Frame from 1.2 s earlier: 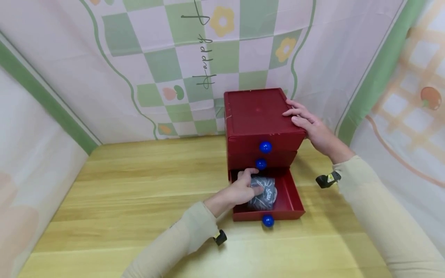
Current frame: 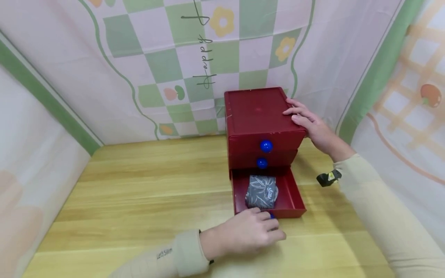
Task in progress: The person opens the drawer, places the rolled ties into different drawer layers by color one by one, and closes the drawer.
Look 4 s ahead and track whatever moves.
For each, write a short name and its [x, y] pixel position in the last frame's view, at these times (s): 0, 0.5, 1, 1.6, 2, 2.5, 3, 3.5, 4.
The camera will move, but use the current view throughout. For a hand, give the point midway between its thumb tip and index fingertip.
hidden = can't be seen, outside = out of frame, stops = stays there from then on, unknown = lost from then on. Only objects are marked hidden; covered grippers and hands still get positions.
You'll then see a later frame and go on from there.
rolled gray patterned tie: [261, 192] [261, 192] [261, 192] [258, 180] [256, 176] [256, 174] [256, 174] [256, 172] hidden
red drawer with blue knob: [271, 208] [270, 210] [270, 209] [266, 194] [263, 187] [264, 183] [264, 183] [263, 181] [261, 172]
left hand: [288, 232] [280, 221] [279, 221] [278, 203] [275, 197] [276, 192] [282, 201] [277, 191] [273, 180]

